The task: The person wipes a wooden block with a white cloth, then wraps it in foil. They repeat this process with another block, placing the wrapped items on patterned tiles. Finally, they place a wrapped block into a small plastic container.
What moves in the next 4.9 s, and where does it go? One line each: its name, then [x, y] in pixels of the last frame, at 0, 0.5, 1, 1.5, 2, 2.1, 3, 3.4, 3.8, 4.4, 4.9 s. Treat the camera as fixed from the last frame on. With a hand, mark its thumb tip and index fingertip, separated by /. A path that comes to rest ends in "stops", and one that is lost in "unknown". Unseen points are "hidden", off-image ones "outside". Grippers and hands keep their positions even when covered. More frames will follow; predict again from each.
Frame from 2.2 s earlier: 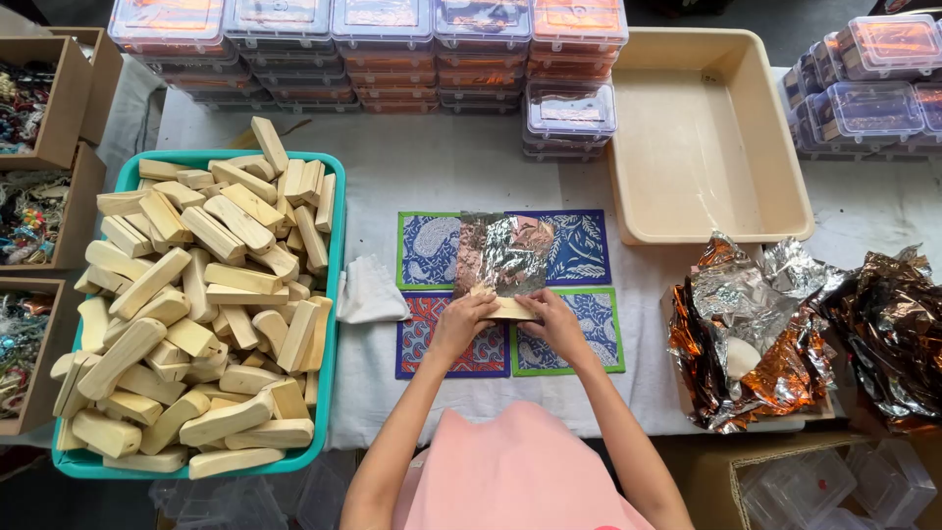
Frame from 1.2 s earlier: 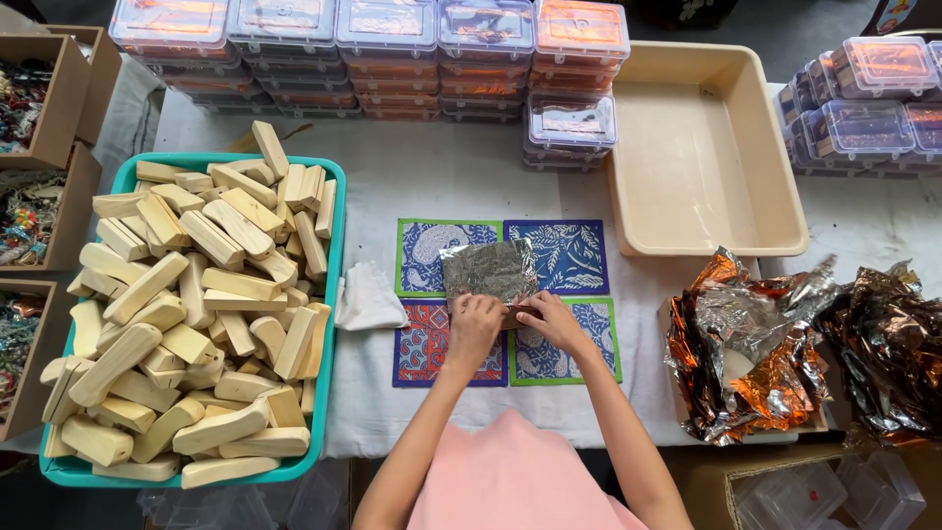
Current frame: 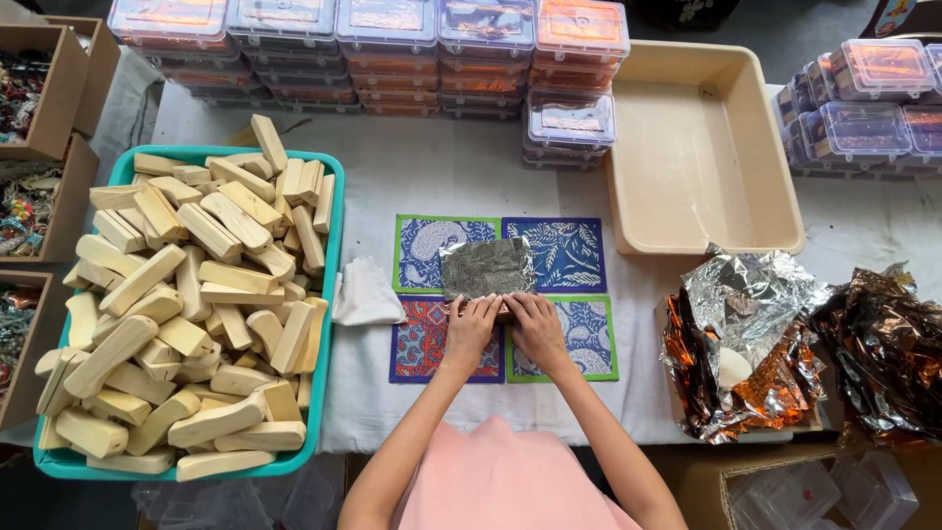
copper and silver foil sheet: [487, 272] [488, 278] [488, 283] [488, 293] [493, 292] [493, 293] [494, 293] [493, 303] [500, 309] stops
left hand: [493, 333]/[500, 299] [489, 326]/[492, 291] [490, 329]/[470, 296] [469, 308]/[449, 284] [480, 296]/[433, 257] [478, 300]/[445, 262] [484, 308]/[477, 274] [483, 308]/[476, 286] [480, 316]/[481, 294] [471, 322]/[486, 309] [483, 309]/[481, 307]
right hand: [513, 327]/[506, 296] [513, 320]/[502, 293] [514, 321]/[505, 292] [514, 324]/[506, 292] [517, 323]/[506, 288] [516, 324]/[505, 286] [504, 333]/[518, 273] [512, 308]/[524, 260] [521, 313]/[513, 295] [517, 326]/[515, 298] [520, 311]/[517, 301]

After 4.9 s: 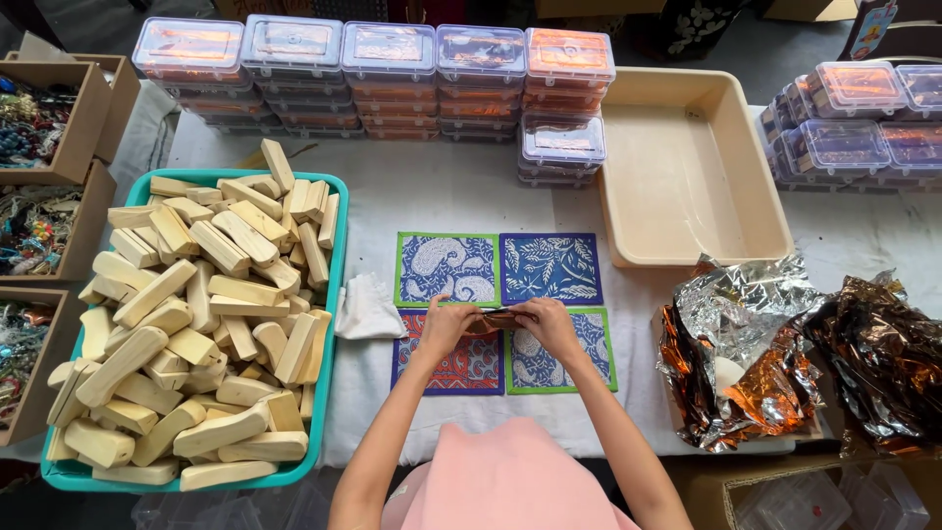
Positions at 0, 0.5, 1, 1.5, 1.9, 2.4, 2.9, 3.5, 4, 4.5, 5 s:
copper and silver foil sheet: [495, 318] [495, 318] [497, 316] [499, 315] [505, 314] [504, 309] [503, 311] [501, 313] [504, 313] [504, 310] [489, 297]
left hand: [481, 318]/[479, 316] [483, 330]/[482, 313] [479, 332]/[480, 314] [480, 332]/[481, 313] [479, 330]/[481, 312] [478, 327]/[480, 308] [476, 328]/[479, 308] [477, 328]/[479, 310] [477, 330]/[479, 311] [479, 326]/[480, 307] [469, 303]/[467, 294]
right hand: [516, 318]/[513, 309] [516, 313]/[513, 304] [522, 324]/[521, 307] [528, 300]/[548, 283] [545, 312]/[546, 304] [542, 314]/[543, 309] [543, 313]/[542, 310] [533, 296]/[537, 308] [547, 291]/[552, 293] [545, 314]/[560, 300] [535, 321]/[547, 308]

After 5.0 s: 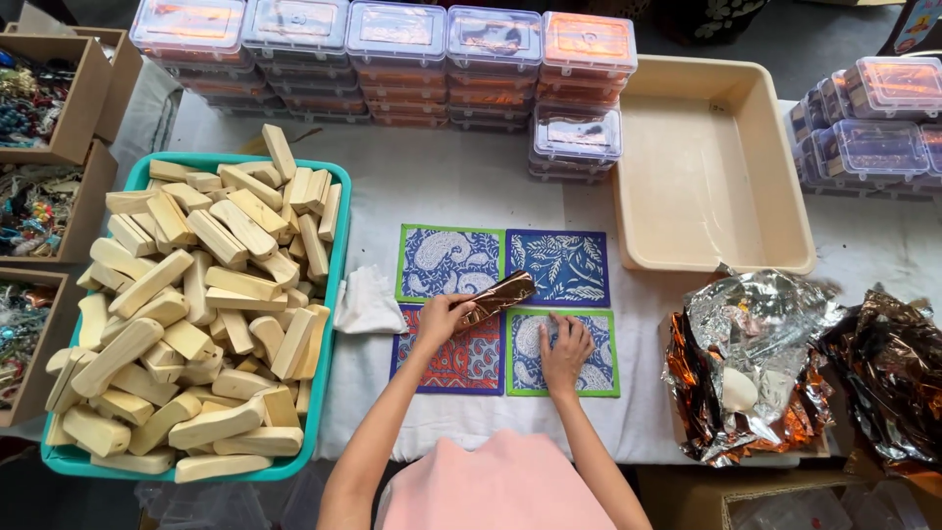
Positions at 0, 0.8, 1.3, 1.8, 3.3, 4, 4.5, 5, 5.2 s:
copper and silver foil sheet: [495, 299] [422, 231] [417, 229] [414, 236] stops
white cloth: [368, 305] [368, 305] [368, 305] [370, 309] [576, 350] [550, 342] [542, 339] [537, 338] [539, 332]
left hand: [474, 306]/[472, 296] [398, 233]/[397, 229] [395, 250]/[391, 245] [385, 339]/[381, 331] [602, 400]/[587, 364] [480, 473]/[476, 465] unknown
right hand: [541, 327]/[554, 315] [540, 328]/[553, 316] [540, 331]/[552, 318] [542, 333]/[554, 320] [590, 345]/[568, 332] [572, 327]/[546, 310] [570, 322]/[542, 303] stops

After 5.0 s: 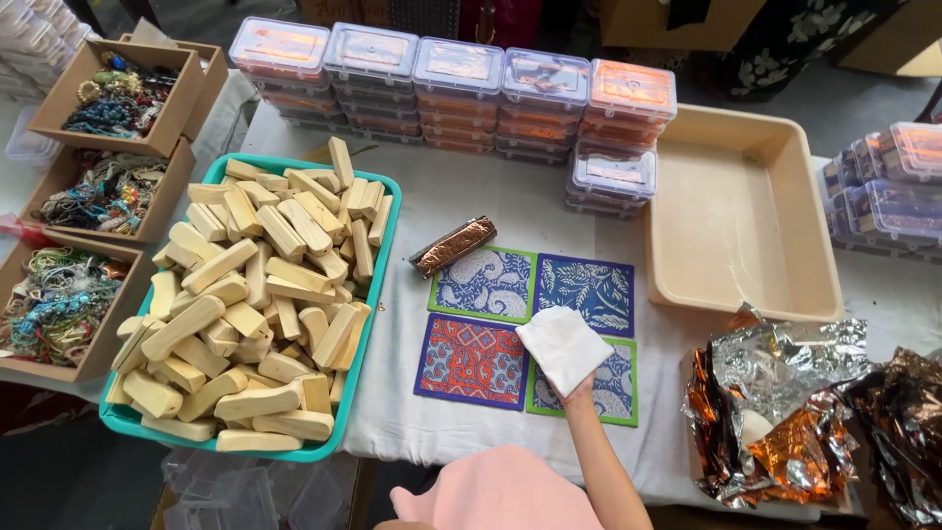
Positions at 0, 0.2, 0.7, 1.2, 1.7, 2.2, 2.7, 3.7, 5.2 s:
white cloth: [564, 347] [565, 343] [563, 342] [561, 343] [559, 339] [555, 341] [556, 349] [582, 366] [574, 368]
pale wooden block: hidden hidden hidden hidden hidden hidden hidden [503, 335] [546, 367]
right hand: [596, 337]/[569, 316] [594, 335]/[567, 316] [590, 335]/[565, 316] [589, 335]/[565, 316] [585, 335]/[562, 318] [581, 339]/[559, 323] [583, 343]/[559, 326] [611, 360]/[587, 338] [582, 353]/[570, 351]

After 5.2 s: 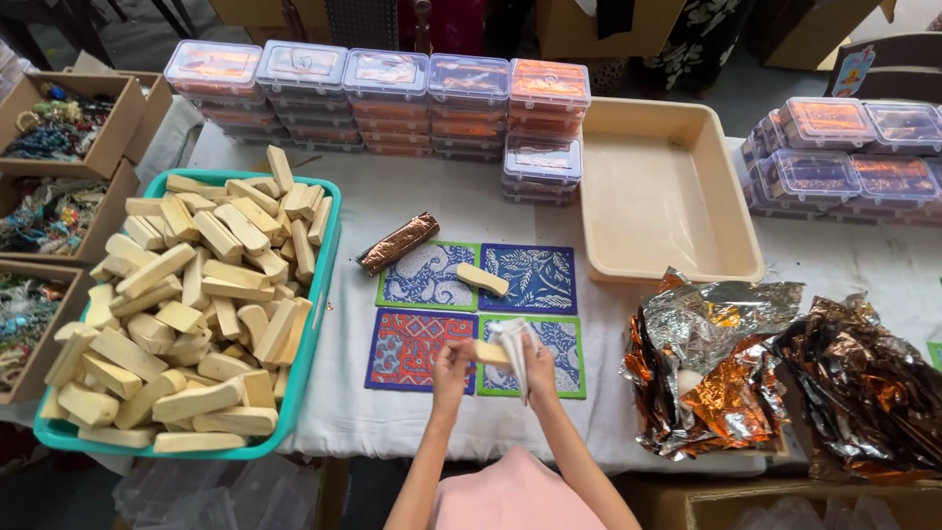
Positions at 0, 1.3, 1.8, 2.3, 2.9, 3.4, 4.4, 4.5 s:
white cloth: [515, 350] [529, 319] [517, 311] [499, 338] [514, 322] [473, 329] [496, 335] [494, 332]
pale wooden block: [490, 353] [516, 352] [515, 339] [476, 313] [510, 354] [464, 297] [491, 299] [483, 298]
left hand: [468, 349]/[472, 343] [494, 355]/[493, 329] [513, 352]/[484, 302] [480, 328]/[454, 292] [510, 371]/[509, 334] [477, 340]/[437, 297] [488, 345]/[464, 313] [484, 340]/[458, 311]
right hand: [524, 336]/[514, 337] [541, 317]/[535, 311] [526, 316]/[508, 307] [503, 326]/[490, 327] [524, 324]/[511, 319] [481, 320]/[470, 321] [510, 323]/[494, 319] [509, 322]/[493, 320]

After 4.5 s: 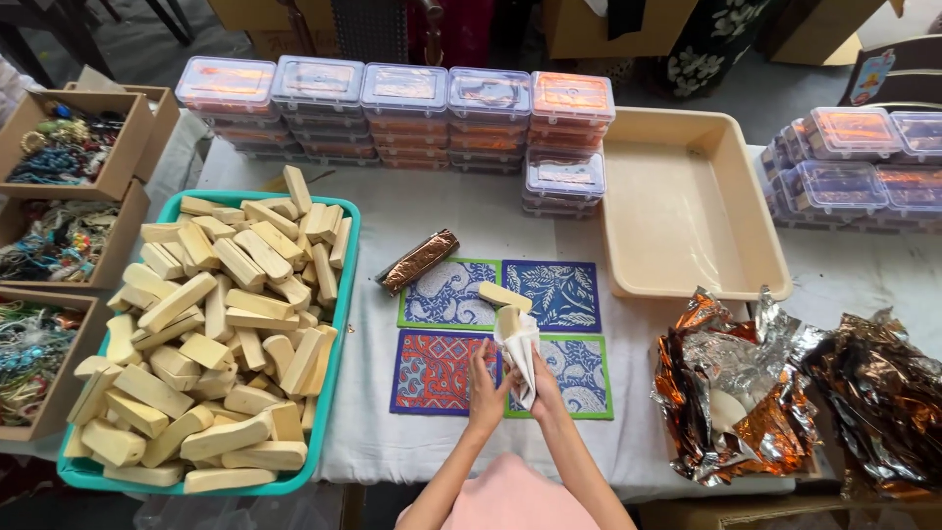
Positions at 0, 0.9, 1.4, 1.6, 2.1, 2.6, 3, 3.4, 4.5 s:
white cloth: [520, 356] [503, 358] [529, 355] [539, 338] [497, 353] [540, 347] [525, 340] [508, 347] [518, 355]
pale wooden block: [509, 324] [497, 327] [508, 354] [539, 374] [497, 321] [527, 365] [528, 373] [481, 343] [512, 343]
left hand: [515, 369]/[486, 339] [510, 377]/[480, 342] [495, 356]/[491, 343] [531, 383]/[515, 356] [500, 373]/[465, 345] [507, 368]/[509, 356] [528, 380]/[502, 344] [497, 357]/[459, 326] [507, 363]/[468, 328]
right hand: [534, 346]/[518, 345] [515, 351]/[499, 346] [533, 348]/[521, 350] [553, 346]/[538, 341] [511, 346]/[501, 339] [554, 343]/[541, 339] [538, 339]/[507, 333] [513, 347]/[504, 349] [534, 348]/[520, 342]

